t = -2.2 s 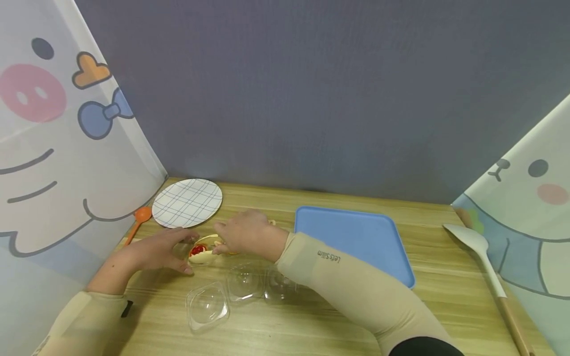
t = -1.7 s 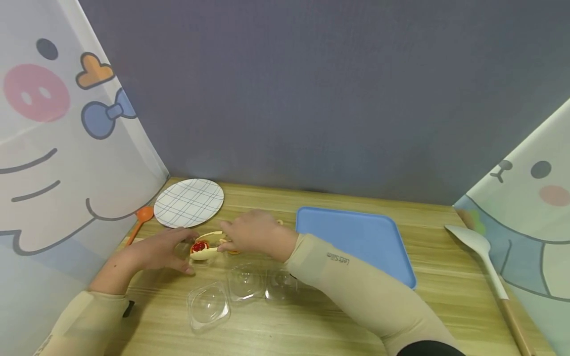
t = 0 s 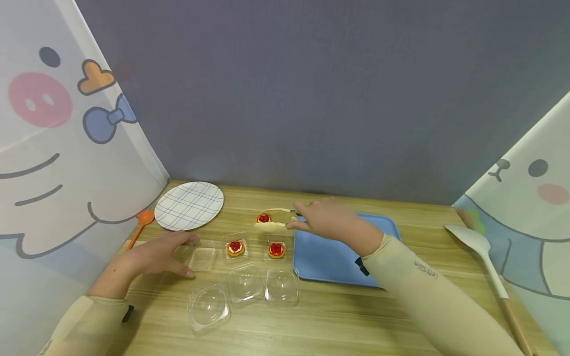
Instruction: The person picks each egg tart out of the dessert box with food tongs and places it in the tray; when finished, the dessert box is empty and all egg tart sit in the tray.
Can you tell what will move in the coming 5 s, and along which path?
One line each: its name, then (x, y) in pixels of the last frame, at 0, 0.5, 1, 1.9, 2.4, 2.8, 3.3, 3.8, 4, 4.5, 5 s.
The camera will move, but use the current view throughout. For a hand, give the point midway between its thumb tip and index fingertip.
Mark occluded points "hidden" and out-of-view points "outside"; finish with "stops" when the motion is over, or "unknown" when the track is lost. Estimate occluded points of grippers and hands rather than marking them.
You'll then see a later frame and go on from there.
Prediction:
cream-tipped food tongs: (284, 220) (309, 213) (327, 218) (330, 222) (330, 224) (329, 224) (331, 218) (313, 215) (301, 219) (272, 232) (258, 242)
red-topped egg tart: (264, 220) (291, 211) (309, 216) (312, 218) stops
left hand: (191, 264) (191, 263) (191, 264) (191, 263) (190, 263) (189, 262) (189, 259) (205, 249) (212, 249) (221, 251) (224, 253)
right hand: (296, 226) (324, 220) (340, 226) (344, 230) (344, 230) (345, 231) (346, 226) (329, 225) (317, 230) (286, 239) (272, 246)

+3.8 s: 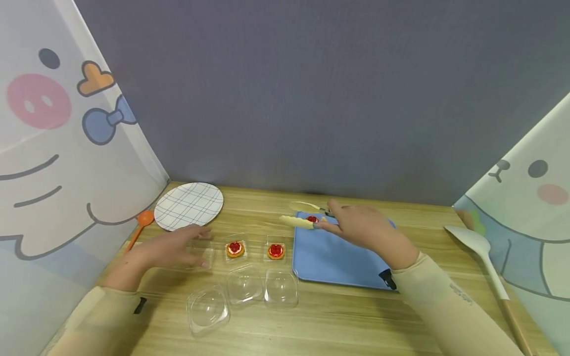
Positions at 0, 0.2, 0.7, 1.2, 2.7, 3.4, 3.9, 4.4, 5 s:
cream-tipped food tongs: (313, 216) (300, 220) (272, 233) (258, 243) (249, 243) (247, 245) (247, 244) (248, 241) (257, 232)
red-topped egg tart: (235, 249) (235, 249) (235, 249) (235, 249) (235, 249) (235, 249) (233, 247) (234, 244) (239, 234)
left hand: (204, 250) (212, 250) (220, 252) (223, 254) stops
right hand: (328, 226) (316, 231) (286, 240) (271, 247) (256, 245) (254, 247) (254, 247) (257, 244) (266, 237)

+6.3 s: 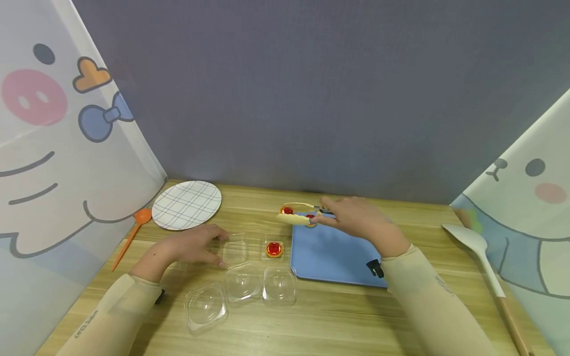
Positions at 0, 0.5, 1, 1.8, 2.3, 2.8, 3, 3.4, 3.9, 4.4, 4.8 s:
cream-tipped food tongs: (308, 214) (334, 211) (349, 215) (351, 221) (351, 221) (350, 222) (350, 223) (353, 224) (364, 225) (356, 222) (336, 223)
red-topped egg tart: (287, 212) (313, 208) (329, 212) (333, 217) stops
left hand: (223, 256) (223, 256) (224, 256) (223, 256) (223, 256) (223, 256) (223, 256) (223, 257) (223, 256) (225, 246) (243, 240)
right hand: (320, 221) (346, 219) (360, 222) (363, 228) (362, 228) (362, 230) (362, 230) (364, 232) (377, 235) (372, 231) (349, 229)

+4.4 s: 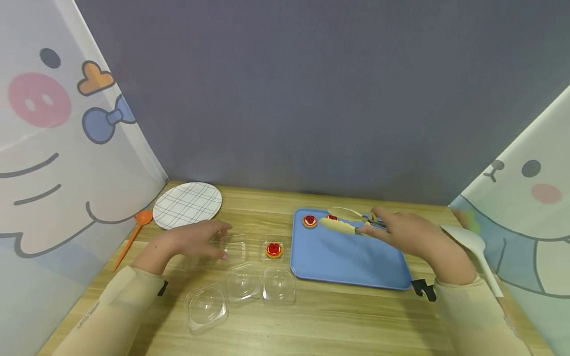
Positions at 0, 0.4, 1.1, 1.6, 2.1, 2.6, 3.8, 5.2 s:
cream-tipped food tongs: (354, 222) (335, 223) (305, 238) (300, 242) (295, 243) (291, 243) stops
left hand: (225, 246) (243, 240) (259, 249) (262, 252) stops
right hand: (370, 231) (347, 229) (317, 244) (309, 244) (310, 249) (306, 250) stops

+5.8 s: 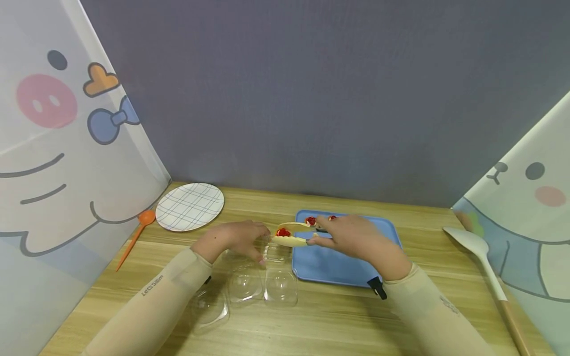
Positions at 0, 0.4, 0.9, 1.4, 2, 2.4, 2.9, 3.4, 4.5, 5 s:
cream-tipped food tongs: (305, 234) (318, 228) (337, 224) (350, 222) (348, 232) (347, 234) stops
red-topped egg tart: (283, 233) (295, 225) (314, 220) (329, 217) (327, 228) stops
right hand: (317, 242) (330, 235) (349, 233) (361, 230) (358, 237) (356, 238) (355, 238) (356, 244) stops

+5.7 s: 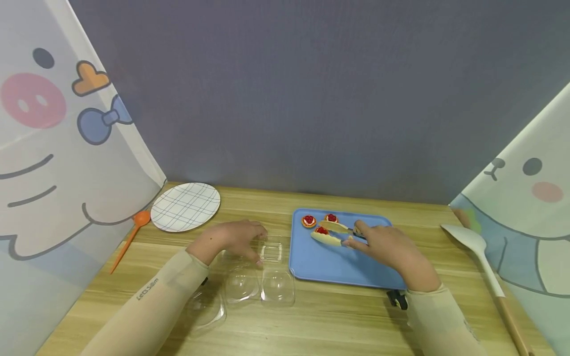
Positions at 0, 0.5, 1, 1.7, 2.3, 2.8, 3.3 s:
cream-tipped food tongs: (341, 235) (349, 231) (342, 235) (349, 229) (404, 224) (430, 234) (435, 241)
right hand: (354, 245) (359, 242) (355, 245) (361, 240) (422, 235) (452, 246) (455, 254)

